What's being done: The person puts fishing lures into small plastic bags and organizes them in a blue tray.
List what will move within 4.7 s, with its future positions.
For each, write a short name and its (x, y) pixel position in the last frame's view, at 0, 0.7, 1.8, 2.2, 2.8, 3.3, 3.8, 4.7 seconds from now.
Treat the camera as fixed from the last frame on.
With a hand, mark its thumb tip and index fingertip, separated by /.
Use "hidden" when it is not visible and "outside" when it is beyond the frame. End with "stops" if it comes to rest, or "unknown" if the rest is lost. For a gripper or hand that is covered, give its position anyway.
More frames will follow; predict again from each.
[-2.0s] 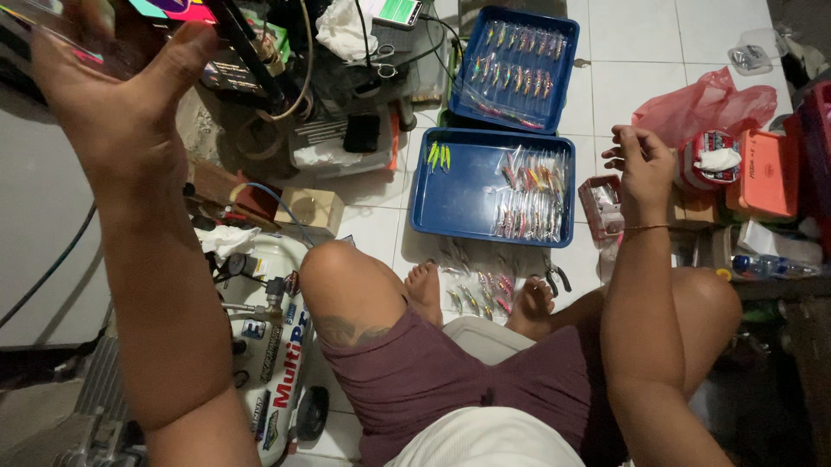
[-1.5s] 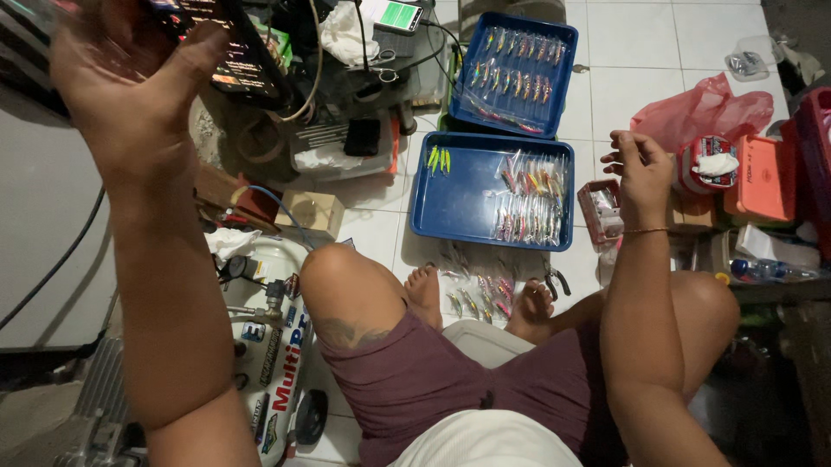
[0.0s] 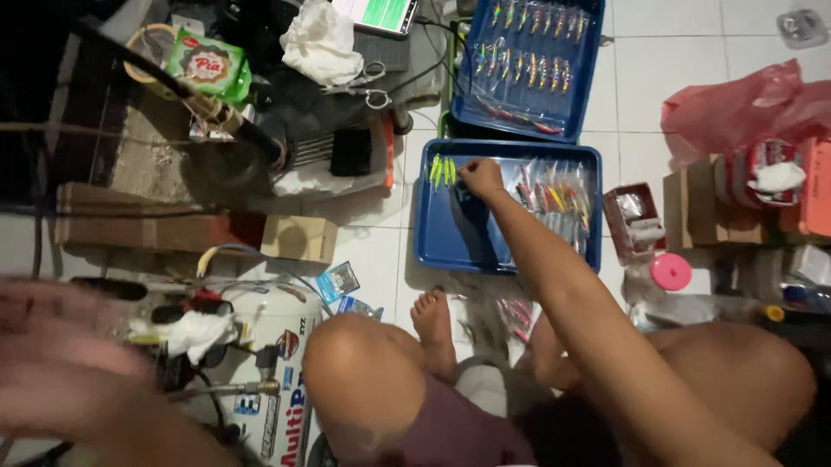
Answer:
yellow-green fishing lure: (453, 171) (472, 179) (571, 279) (618, 309) (629, 275) (673, 310) (669, 327) (650, 339)
small clear plastic bag: hidden (416, 296) (516, 263) (544, 282) (535, 288) (552, 292) (568, 295) (576, 294)
left hand: outside (411, 313)/(419, 286) (540, 269)/(527, 256) (575, 288)/(568, 280) (523, 275)/(530, 275) (555, 290)/(550, 283) (560, 299)/(558, 289) (570, 306)/(565, 291)
right hand: (460, 168)/(462, 173) (469, 183)/(481, 182) (548, 249)/(555, 238) (590, 281)/(597, 270) (605, 264)/(608, 247) (645, 283)/(652, 260) (642, 294)/(650, 273) (624, 305)/(623, 292)

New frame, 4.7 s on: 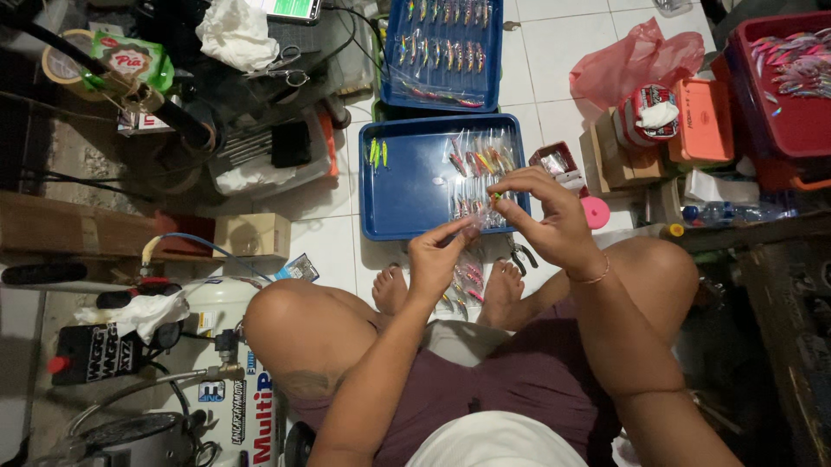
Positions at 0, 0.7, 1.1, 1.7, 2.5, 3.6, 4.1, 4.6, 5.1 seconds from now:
yellow-green fishing lure: (493, 201) (477, 213) (467, 220) (467, 220) (490, 162) (498, 167) (503, 179) stops
small clear plastic bag: (480, 219) (472, 218) (467, 218) (467, 219) (490, 161) (498, 167) (500, 175) stops
left hand: (477, 230)/(471, 218) (456, 218)/(462, 211) (447, 216)/(455, 209) (448, 214)/(455, 206) (446, 209)/(437, 201) (384, 209)/(373, 199) (292, 226)/(318, 232) (286, 230)/(311, 234) (292, 232)/(305, 229)
right hand: (497, 202)/(493, 189) (488, 206)/(481, 188) (480, 222)/(472, 195) (478, 219)/(471, 194) (503, 162)/(498, 145) (492, 160)/(493, 159) (434, 280)/(441, 280) (453, 243)/(456, 245) (548, 140)/(549, 121)

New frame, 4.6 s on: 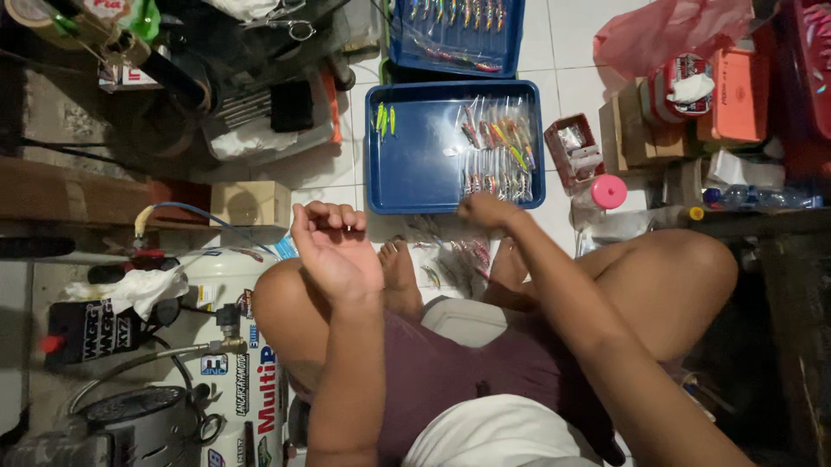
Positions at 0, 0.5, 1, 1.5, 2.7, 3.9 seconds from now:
left hand: (294, 207)/(322, 212) (301, 210)/(315, 206) (345, 247)/(345, 225) (340, 238)/(341, 220) (326, 243)/(333, 225) (510, 234)/(532, 234)
right hand: (463, 219)/(465, 221) (578, 113)/(580, 92) (687, 245)/(683, 242) (637, 219)/(636, 216) (636, 221)/(636, 222) (566, 264)/(567, 252)

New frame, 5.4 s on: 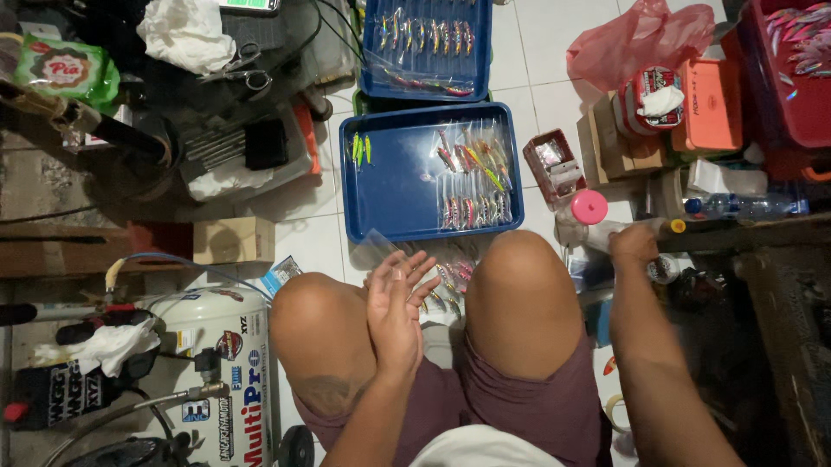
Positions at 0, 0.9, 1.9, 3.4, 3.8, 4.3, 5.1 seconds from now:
yellow-green fishing lure: (367, 149) (367, 149) (367, 149) (367, 149) (367, 149) (367, 149) (382, 170)
bunch of clear plastic bags: (386, 252) (477, 278) (408, 283) (424, 247) (431, 245) (386, 224) (396, 239)
left hand: (399, 273)/(399, 253) (499, 320)/(483, 266) (394, 277)/(397, 266) (418, 249)/(434, 225) (448, 271)/(451, 266) (404, 237)/(418, 236) (416, 245)/(428, 243)
right hand: (611, 234)/(628, 235) (507, 288)/(504, 301) (603, 234)/(622, 237) (413, 281)/(415, 254) (423, 292)/(418, 214) (388, 150)/(390, 148) (385, 153)/(392, 152)

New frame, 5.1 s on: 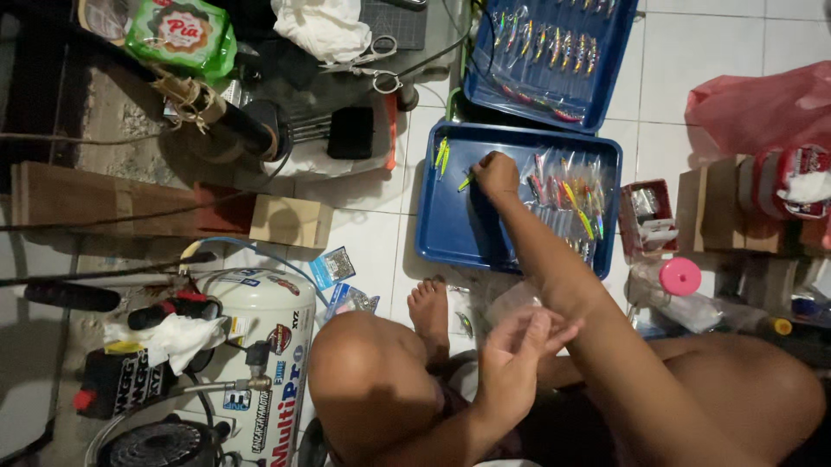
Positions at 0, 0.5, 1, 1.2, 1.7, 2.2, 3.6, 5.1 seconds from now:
yellow-green fishing lure: (465, 183) (481, 181) (502, 179) (571, 178) (674, 325) (682, 347) (580, 332) (556, 195)
small clear plastic bag: hidden hidden hidden hidden (525, 300) (557, 297) (559, 310) (556, 187)
bunch of clear plastic bags: (514, 305) (505, 319) (516, 312) (491, 285) (498, 314) (512, 317) (513, 313) (550, 312)
left hand: (539, 320)/(552, 320) (543, 317)/(547, 318) (554, 314)/(564, 318) (511, 292)/(519, 294) (537, 311)/(531, 308) (544, 305)/(546, 305) (543, 304)/(547, 302) (576, 330)/(585, 317)
right hand: (474, 166)/(481, 166) (480, 177)/(485, 175) (505, 163)/(510, 155) (589, 157)/(589, 146) (687, 316)/(709, 306) (698, 339)/(712, 333) (599, 342)/(594, 326) (577, 190)/(566, 173)

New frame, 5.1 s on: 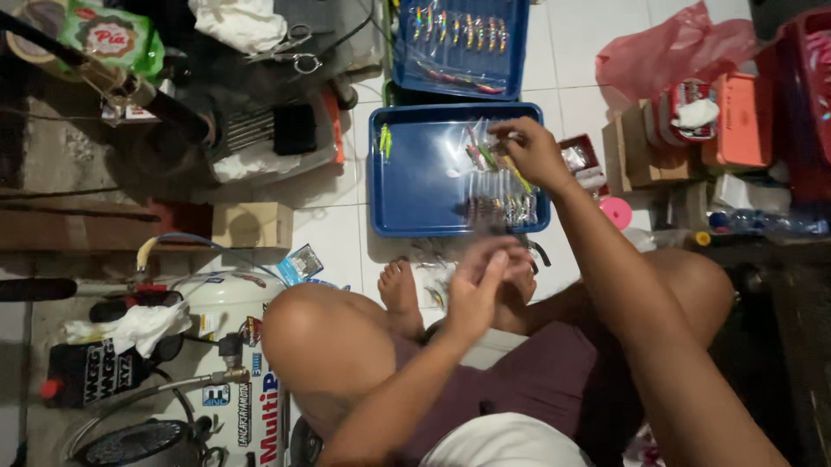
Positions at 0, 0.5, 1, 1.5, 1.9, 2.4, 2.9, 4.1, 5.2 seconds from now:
yellow-green fishing lure: (487, 154) (455, 144) stops
yellow-green fishing lure: (388, 143) (388, 143) (387, 141) (401, 138) (407, 149) (500, 175) (538, 256) (588, 253) (531, 259)
small clear plastic bag: (486, 148) (454, 140) stops
bunch of clear plastic bags: (486, 243) (493, 257) (486, 253) (475, 253) (460, 254) (428, 235) (490, 263) (492, 250) (483, 254)
left hand: (510, 253)/(516, 241) (514, 262)/(528, 262) (488, 255)/(494, 253) (480, 245)/(492, 250) (490, 248)/(493, 249) (430, 229)/(428, 225) (507, 264)/(504, 259) (512, 251)/(507, 241) (485, 240)/(494, 239)
right hand: (502, 145)/(489, 131) (469, 129)/(453, 118) (392, 134)/(397, 141) (400, 135)/(409, 138) (406, 138)/(412, 135) (470, 156)/(456, 134) (514, 252)/(507, 233) (579, 237)/(590, 220) (535, 248)/(528, 226)

